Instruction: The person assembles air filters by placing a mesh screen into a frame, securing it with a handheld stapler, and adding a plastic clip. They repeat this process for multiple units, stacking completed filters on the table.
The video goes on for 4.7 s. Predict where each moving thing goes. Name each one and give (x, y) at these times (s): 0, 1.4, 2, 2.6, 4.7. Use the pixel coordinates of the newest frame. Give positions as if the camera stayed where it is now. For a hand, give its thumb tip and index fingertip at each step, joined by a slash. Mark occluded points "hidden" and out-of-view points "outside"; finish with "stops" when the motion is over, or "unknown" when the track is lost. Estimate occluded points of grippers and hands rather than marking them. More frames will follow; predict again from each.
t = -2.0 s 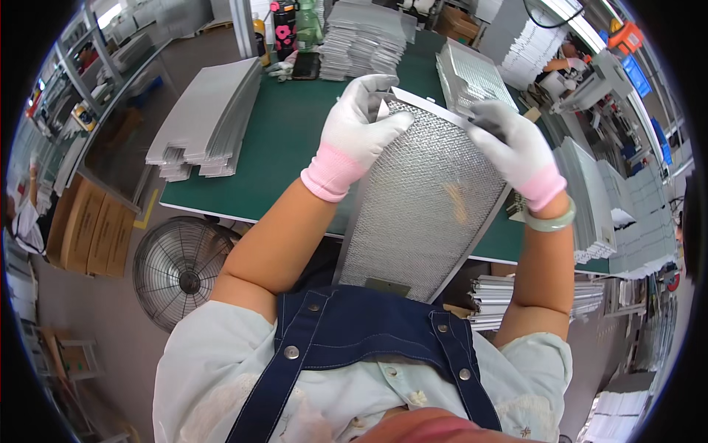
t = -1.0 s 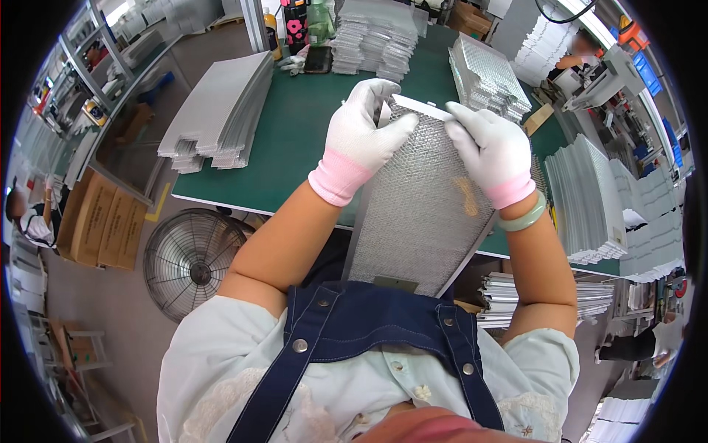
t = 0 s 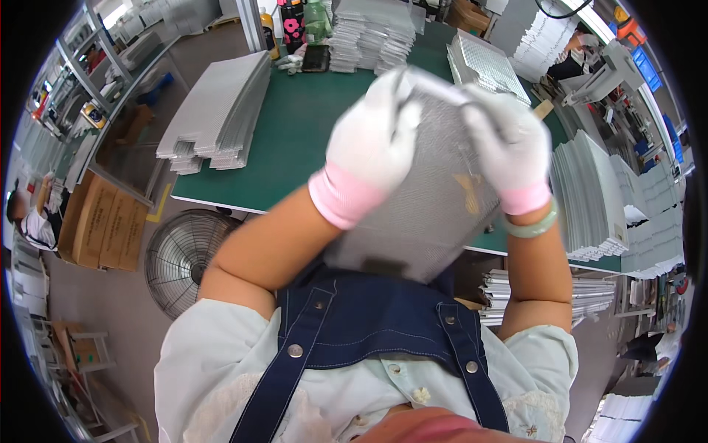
framed metal mesh filter: (423, 188) (422, 131) (417, 122) (446, 116) (449, 132)
small mallet with black handle: hidden (580, 185) (519, 190) (500, 214) (500, 214)
orange and gray power fastening tool: (611, 65) (611, 65) (611, 65) (600, 51) hidden
left hand: (417, 107)/(404, 72) (476, 203)/(467, 179) (473, 207)/(463, 182) (467, 205)/(473, 183) (506, 200)/(495, 181)
right hand: (466, 112)/(469, 88) (568, 198)/(573, 170) (532, 210)/(527, 182) unknown

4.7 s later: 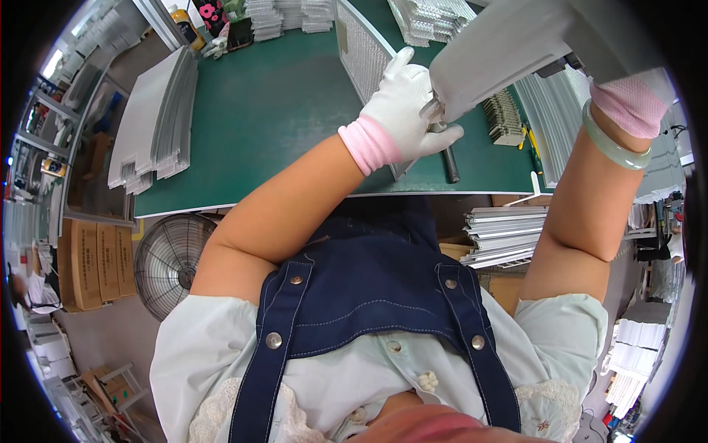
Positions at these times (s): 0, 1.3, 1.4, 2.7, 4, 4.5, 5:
framed metal mesh filter: (373, 72) (380, 74) (382, 73) (329, 147) (454, 218) (437, 189) (430, 186)
orange and gray power fastening tool: hidden (472, 42) (476, 42) (581, 88) (498, 109) (519, 87) (541, 63)
left hand: (459, 135)/(443, 114) (462, 130)/(451, 105) (462, 130)/(451, 104) (297, 79)/(276, 69) (412, 223)/(412, 210) (416, 168)/(412, 146) (425, 155)/(407, 139)

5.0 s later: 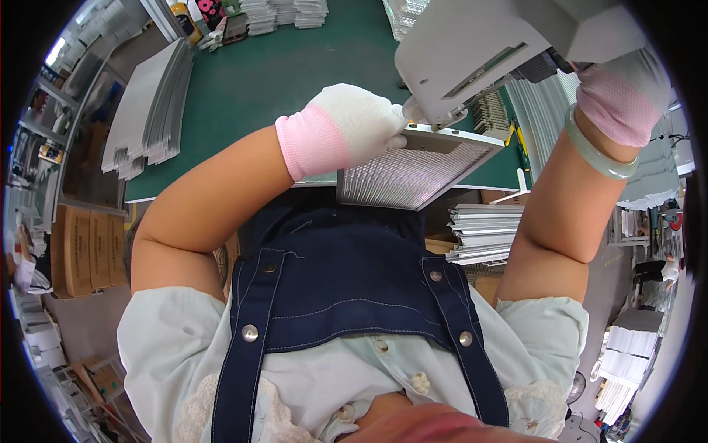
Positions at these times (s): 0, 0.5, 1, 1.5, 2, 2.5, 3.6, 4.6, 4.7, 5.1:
framed metal mesh filter: (404, 172) (409, 178) (408, 174) (406, 176) (372, 169) (257, 72) (266, 109) (318, 87) (359, 91) (601, 120)
small mallet with black handle: (428, 142) (428, 142) (428, 142) (428, 142) (428, 142) (428, 142) (411, 56) (408, 81) stops
orange and gray power fastening tool: (503, 39) (466, 53) (461, 55) (447, 47) outside outside stops
left hand: (398, 141)/(382, 126) (399, 154)/(397, 130) (397, 149)/(394, 128) (405, 146)/(397, 123) (333, 161)/(324, 142) (155, 151)/(154, 139) (284, 184)/(299, 152) (355, 173)/(357, 130) (344, 174)/(346, 132) (289, 163)/(287, 139)

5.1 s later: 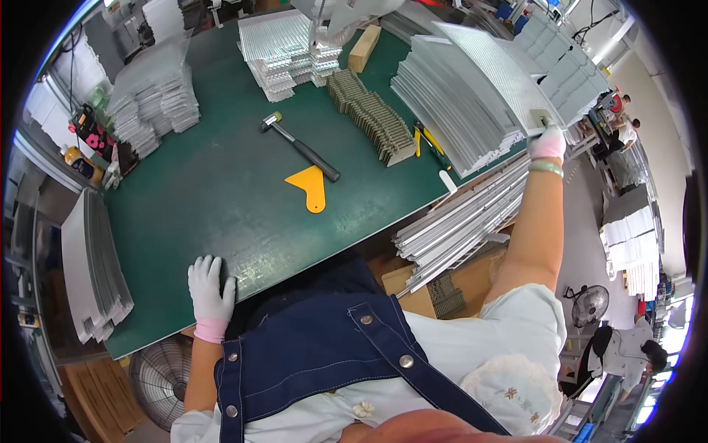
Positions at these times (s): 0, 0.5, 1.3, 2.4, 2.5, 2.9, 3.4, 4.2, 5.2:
framed metal mesh filter: (500, 73) (461, 68) (459, 78) stops
notched metal mesh sheet: (77, 266) (77, 266) (84, 277) (172, 222) (204, 226) (214, 218) (214, 214) (209, 214) (181, 259)
notched metal mesh sheet: (149, 69) (149, 69) (149, 69) (149, 69) (149, 69) (149, 69) (151, 67) (159, 55) (214, 201)
left hand: (225, 281)/(212, 260) (221, 290)/(205, 268) (91, 323)/(80, 321) (188, 296)/(161, 277) (226, 294)/(196, 274) (161, 176)/(153, 173) (129, 88)/(120, 90) (149, 55)/(148, 49) (187, 253)/(172, 240)
right hand: (531, 126)/(538, 115) (518, 108)/(528, 108) (460, 140)/(458, 117) unknown

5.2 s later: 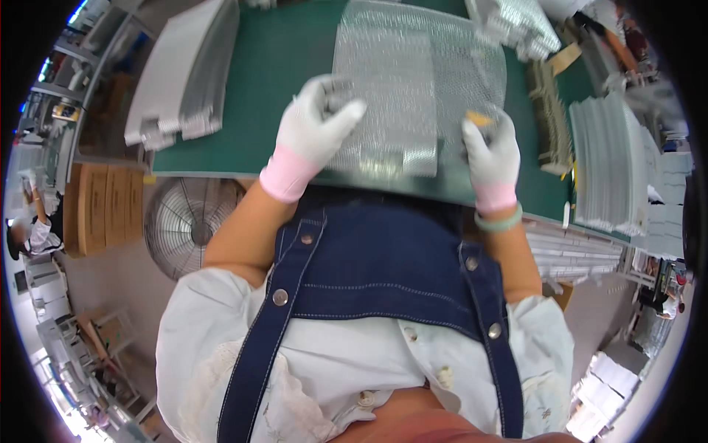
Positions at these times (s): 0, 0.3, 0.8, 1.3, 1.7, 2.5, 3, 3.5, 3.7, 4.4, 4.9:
notched metal mesh sheet: (420, 83) (388, 103) (386, 105) (386, 88) (386, 85) (385, 99) (385, 97) (384, 96) (383, 96) (392, 89) (392, 89)
shiny coarse metal mesh sheet: (518, 17) (518, 17) (518, 17) (518, 17) (518, 17) (518, 17) (518, 17) (518, 17) (518, 17) outside outside
left hand: (360, 107)/(341, 84) (353, 126)/(325, 112) (352, 125)/(326, 114) (345, 127)/(325, 116) (346, 130)/(327, 117) (345, 128)/(354, 102) (346, 132)/(353, 104) (346, 133)/(352, 107) (349, 133)/(350, 106) (355, 139)/(348, 116) (356, 137)/(347, 118)
right hand: (461, 125)/(483, 110) (419, 137)/(455, 119) (414, 139)/(446, 122) (416, 139)/(449, 121) (415, 141)/(445, 123) (416, 137)/(431, 106) (422, 52)/(440, 44) (400, 66)/(420, 45) (403, 57)/(419, 47) outside unknown

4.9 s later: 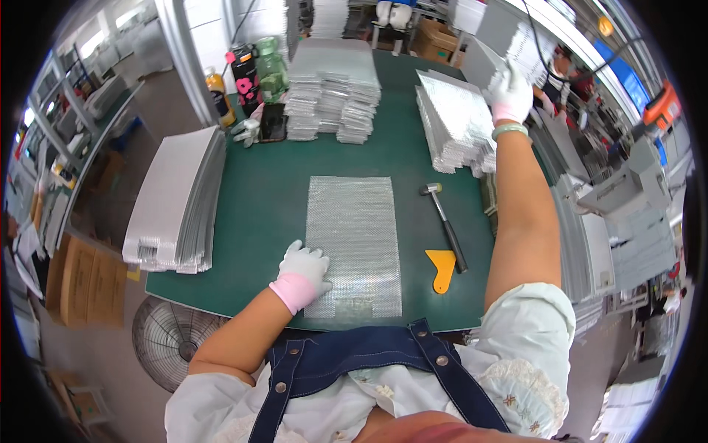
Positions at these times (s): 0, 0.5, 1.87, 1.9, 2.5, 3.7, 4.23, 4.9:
shiny coarse metal mesh sheet: (485, 66) (334, 172) (354, 234) (354, 234) (354, 237) (342, 245) (343, 246) (354, 247)
olive-gray plastic clip: hidden hidden hidden hidden hidden (507, 276) (511, 270) (360, 349)
left hand: (328, 285)/(319, 267) (297, 245)/(311, 215) (318, 259)/(297, 252) (317, 257)/(297, 251) (318, 262)/(299, 262) (333, 331)/(329, 312) (309, 319)/(323, 326) (324, 322)/(328, 320)
right hand: (503, 70)/(503, 60) (354, 313)/(351, 302) (380, 259)/(401, 251) (380, 257)/(400, 251) (377, 259)/(401, 252) (450, 274)/(454, 258) (511, 273)/(516, 267) (369, 346)/(362, 337)

